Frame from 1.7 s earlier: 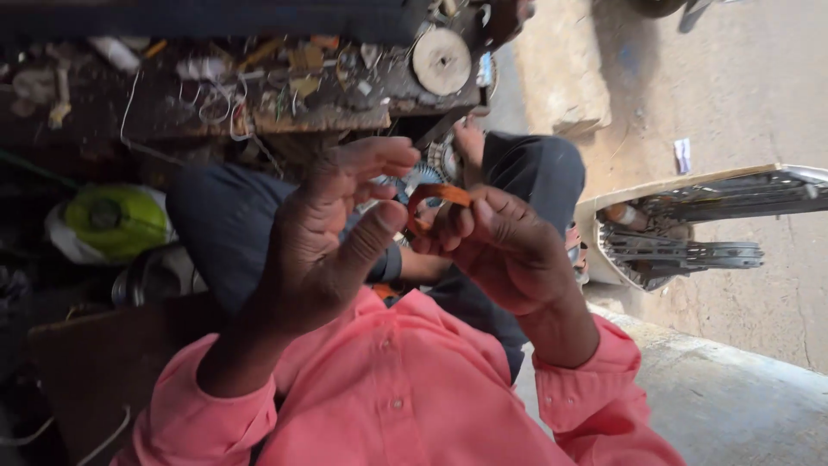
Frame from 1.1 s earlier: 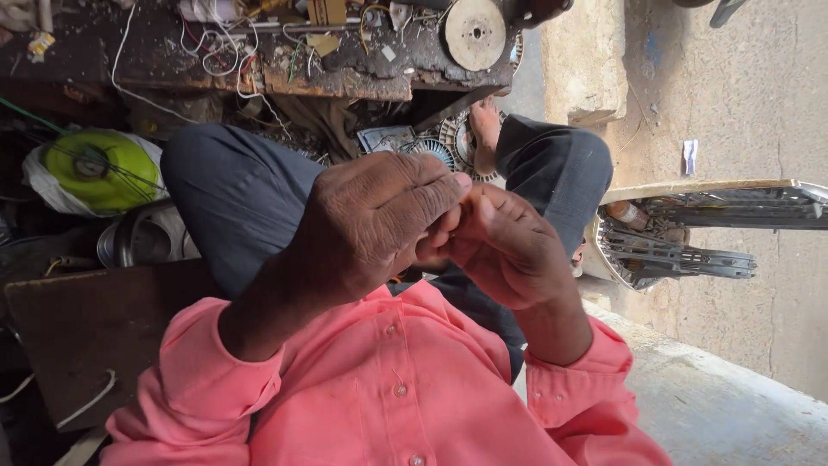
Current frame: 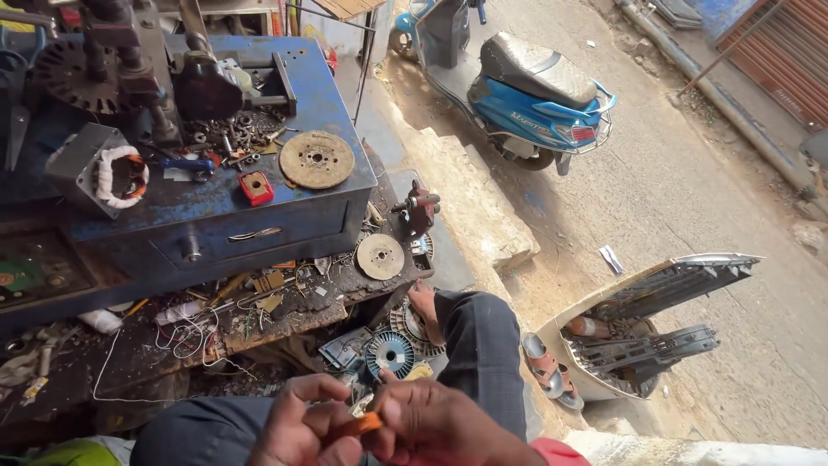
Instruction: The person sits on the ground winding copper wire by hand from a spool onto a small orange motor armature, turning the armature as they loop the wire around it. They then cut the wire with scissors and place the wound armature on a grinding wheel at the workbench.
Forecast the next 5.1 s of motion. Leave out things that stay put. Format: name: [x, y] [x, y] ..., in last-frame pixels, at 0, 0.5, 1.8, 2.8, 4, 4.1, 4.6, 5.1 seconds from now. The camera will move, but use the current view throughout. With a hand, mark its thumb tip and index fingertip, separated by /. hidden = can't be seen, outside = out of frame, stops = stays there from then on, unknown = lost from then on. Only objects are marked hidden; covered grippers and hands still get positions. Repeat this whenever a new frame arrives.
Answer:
small copper wire coil: [361, 425] [309, 392] [307, 371] [314, 356] [312, 365] [314, 368] [309, 397] [306, 405]
left hand: [350, 439]/[340, 387] [284, 399]/[295, 365] [289, 380]/[279, 358] [256, 393]/[253, 382] [276, 402]/[278, 399] [267, 399]/[271, 399] [223, 376]/[216, 390] [252, 423]/[247, 435]
right hand: [393, 399]/[394, 429] [334, 401]/[324, 425] [347, 358]/[348, 382] [351, 352]/[351, 372] [348, 359]/[345, 375] [349, 361]/[345, 378] [329, 403]/[325, 417] [322, 411]/[319, 421]

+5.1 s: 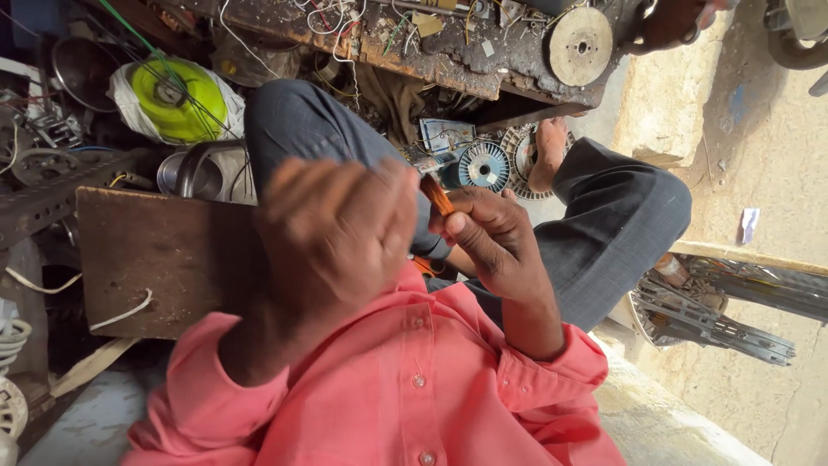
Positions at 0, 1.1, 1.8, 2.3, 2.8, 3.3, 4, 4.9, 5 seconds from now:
small copper wire coil: [437, 197] [472, 168] [445, 193] [460, 168] [463, 208] [449, 180] [467, 197] [432, 258] [406, 266]
left hand: [406, 184]/[396, 195] [443, 263]/[443, 249] [432, 134]/[407, 142] [437, 253]/[439, 230] [412, 141]/[381, 145] [458, 238]/[444, 227] [406, 223]/[397, 159] [373, 282]/[390, 241] [361, 270]/[381, 237]
right hand: [454, 216]/[439, 220] [512, 190]/[482, 199] [463, 214]/[443, 218] [490, 191]/[463, 192] [492, 238]/[468, 245] [460, 221]/[446, 202] [511, 214]/[499, 229] [505, 255]/[490, 283] [488, 287]/[466, 312]

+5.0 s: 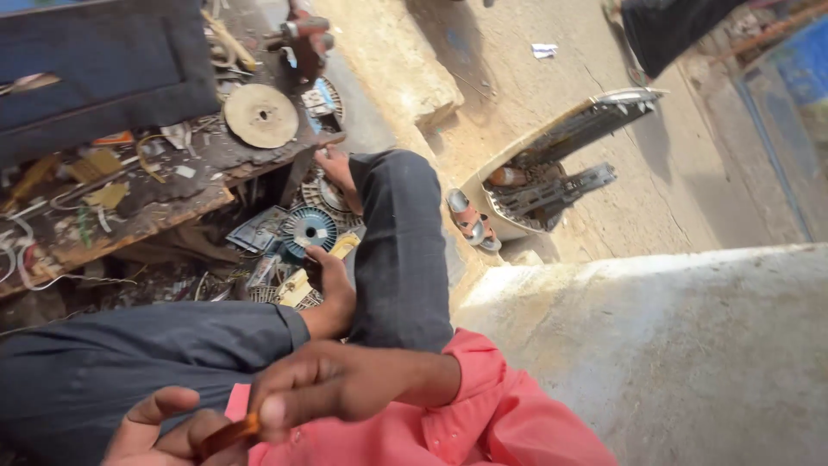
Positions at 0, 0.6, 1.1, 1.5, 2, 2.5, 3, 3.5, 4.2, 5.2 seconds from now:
small copper wire coil: [230, 434] [237, 356] [206, 336] [207, 359] [192, 336] [203, 333] [209, 352] [197, 330] [177, 408] hidden
left hand: [220, 458]/[215, 412] [190, 399]/[174, 344] [169, 383]/[157, 382] [117, 369]/[81, 399] [222, 418]/[189, 385] [100, 384]/[87, 400] [151, 352]/[128, 372] [184, 407]/[177, 414] [84, 453]/[120, 364] [176, 406]/[159, 389]
right hand: [272, 412]/[281, 441] [273, 348]/[272, 366] [250, 331]/[249, 348] [243, 364]/[229, 376] [236, 333]/[217, 345] [250, 326]/[241, 348] [240, 352]/[229, 373] [224, 342]/[212, 341] [237, 359]/[239, 384] [222, 364]/[223, 391]

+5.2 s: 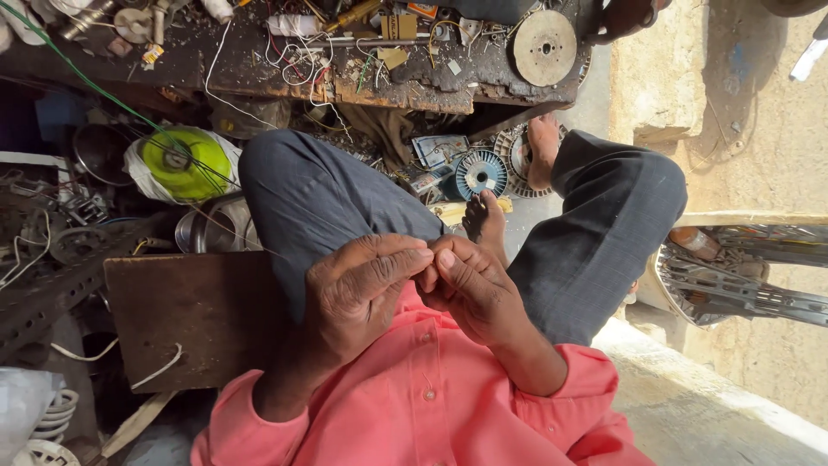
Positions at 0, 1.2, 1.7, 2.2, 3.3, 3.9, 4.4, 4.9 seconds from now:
small copper wire coil: hidden [402, 235] [391, 236] [335, 239] [266, 223] [324, 212] [310, 182] [282, 274]
white string: [320, 101] [320, 101] [320, 101] [320, 101] [320, 101] [312, 84] [329, 117] [346, 161]
left hand: [412, 268]/[422, 250] [398, 237]/[403, 205] [389, 243]/[390, 220] [326, 231]/[327, 218] [253, 206]/[252, 201] [324, 197]/[323, 192] [288, 168]/[308, 163] [283, 262]/[288, 257]
right hand: [449, 256]/[433, 277] [426, 238]/[426, 235] [415, 238]/[414, 239] [387, 209]/[378, 202] [340, 137]/[353, 114] [342, 91]/[327, 105] [344, 45]/[317, 54] [408, 77]/[396, 79]

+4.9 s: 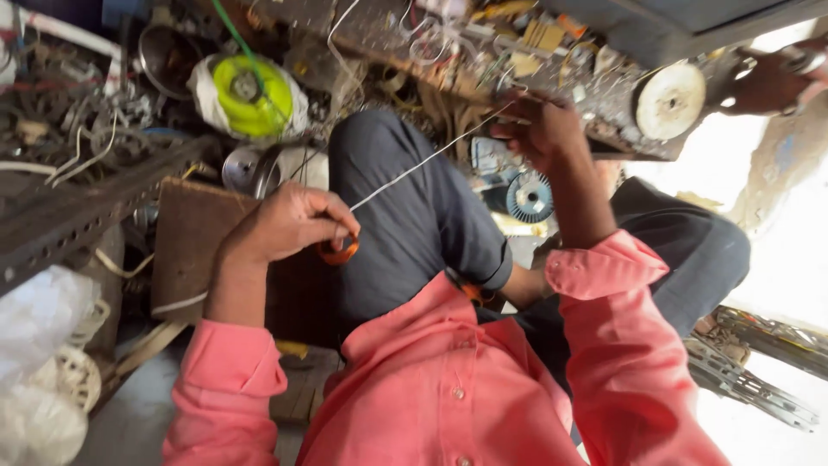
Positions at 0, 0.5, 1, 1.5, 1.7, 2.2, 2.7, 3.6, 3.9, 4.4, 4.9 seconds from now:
small copper wire coil: [339, 246] [338, 253] [386, 263] [400, 243] [400, 242] [382, 262] [384, 269] [407, 244] [408, 246] [409, 231] [399, 246]
white string: [433, 155] [453, 149] [474, 145] [461, 145] [459, 142] [453, 144] [456, 153] stops
left hand: [343, 235]/[351, 231] [340, 237]/[349, 233] [377, 243]/[389, 237] [393, 227]/[404, 223] [393, 224]/[400, 219] [389, 242]/[394, 240] [392, 252]/[396, 246] [399, 227]/[410, 224] [406, 228]/[411, 221] [413, 230]/[409, 224] [404, 217]/[400, 212]
right hand: [520, 93]/[505, 90] [368, 219]/[358, 207] [406, 226]/[399, 213] [420, 227]/[406, 234] [422, 209]/[413, 214] [417, 211]/[413, 210] [411, 241]/[403, 240] [425, 229]/[415, 241] [424, 231]/[413, 241] [421, 226]/[408, 235] [416, 256]/[408, 245]

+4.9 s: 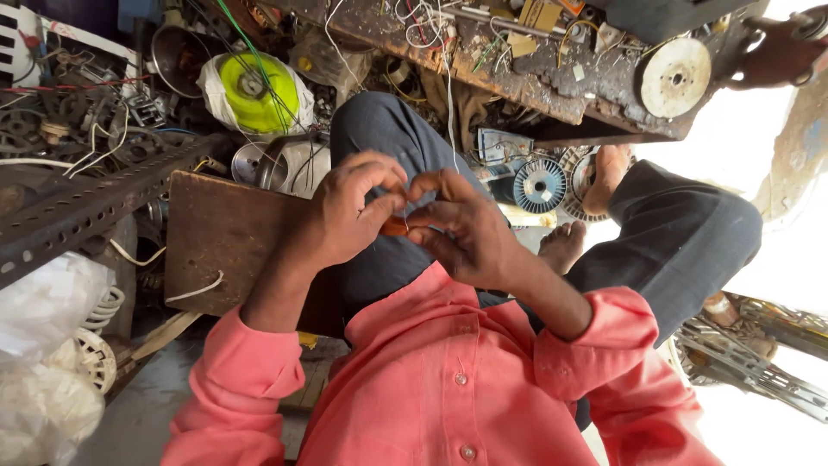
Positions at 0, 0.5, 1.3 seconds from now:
small copper wire coil: [395, 225] [417, 202] [421, 220]
left hand: [399, 196]/[396, 191] [386, 175]/[382, 161] [421, 200]/[421, 194]
right hand: [411, 234]/[403, 223] [440, 197]/[431, 202] [428, 211]/[418, 213]

